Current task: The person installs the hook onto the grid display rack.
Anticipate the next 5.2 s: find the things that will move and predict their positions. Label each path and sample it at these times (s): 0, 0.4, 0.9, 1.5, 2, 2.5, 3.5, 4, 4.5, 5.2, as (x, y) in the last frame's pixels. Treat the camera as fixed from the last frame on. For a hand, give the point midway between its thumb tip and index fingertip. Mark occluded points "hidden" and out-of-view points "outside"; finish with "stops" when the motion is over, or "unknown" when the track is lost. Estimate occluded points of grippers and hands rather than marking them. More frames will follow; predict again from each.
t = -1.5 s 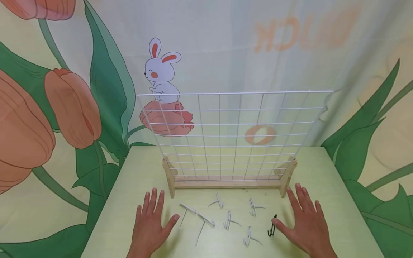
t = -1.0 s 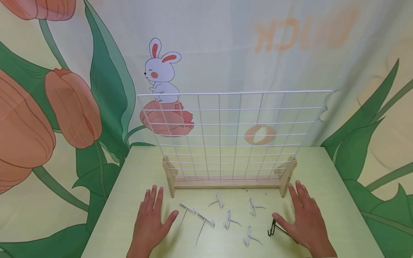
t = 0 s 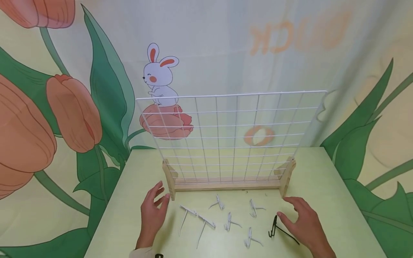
black wire hook: (276, 226) (276, 226) (276, 226) (275, 225) (275, 225) (273, 221) (271, 204) (275, 188) (279, 170) (278, 146)
left hand: (169, 183) (168, 180) (171, 176) stops
right hand: (275, 199) (274, 207) (272, 215) (270, 221) (271, 222) (270, 218) (269, 200) (273, 186) (277, 169) (278, 147)

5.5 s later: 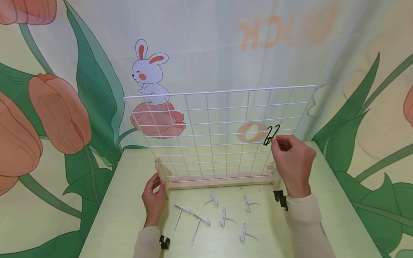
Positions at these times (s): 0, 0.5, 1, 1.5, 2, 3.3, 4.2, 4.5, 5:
right hand: (270, 138) (268, 139) (268, 139) (267, 141) (267, 146) (254, 185) (248, 194) (246, 196) (245, 198)

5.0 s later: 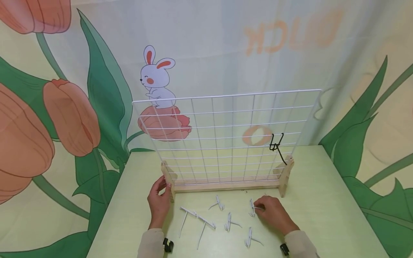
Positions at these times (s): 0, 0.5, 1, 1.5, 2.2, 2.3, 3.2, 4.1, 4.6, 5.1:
short white wire hook: (254, 207) (253, 208) (252, 208) (254, 206) (256, 197) (255, 196) (254, 186) (246, 167) (245, 154) (242, 147)
right hand: (250, 202) (251, 203) (250, 203) (252, 201) (254, 192) (254, 191) (253, 181) (245, 164) (244, 152) (241, 145)

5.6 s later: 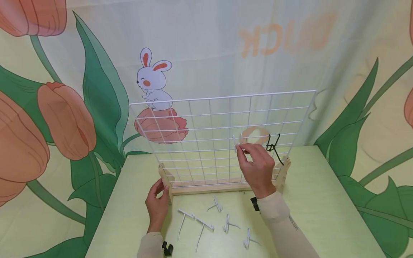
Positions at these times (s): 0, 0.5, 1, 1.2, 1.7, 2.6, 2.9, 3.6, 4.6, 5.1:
right hand: (236, 145) (234, 148) (235, 150) (235, 151) (238, 157) (244, 172) (246, 178) (246, 197) (249, 220) (250, 226)

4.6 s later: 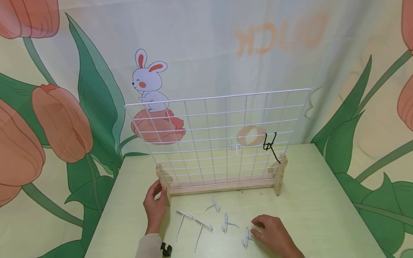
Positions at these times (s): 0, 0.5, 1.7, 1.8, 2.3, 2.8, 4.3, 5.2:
short white wire hook: (247, 237) (247, 237) (247, 237) (247, 237) (247, 237) (245, 235) (245, 217) (235, 195)
right hand: (247, 219) (249, 225) (245, 231) (245, 231) (245, 231) (243, 228) (242, 208) (234, 189)

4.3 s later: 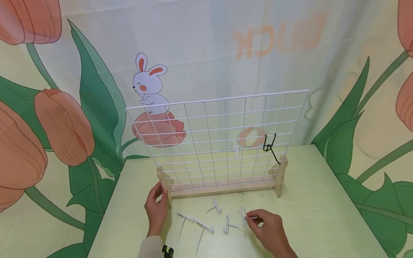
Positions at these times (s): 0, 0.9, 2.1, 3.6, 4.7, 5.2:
short white wire hook: (245, 218) (235, 196) (213, 174) (202, 146) (201, 151) (203, 153)
right hand: (243, 210) (235, 191) (214, 170) (201, 148) (199, 153) (201, 158)

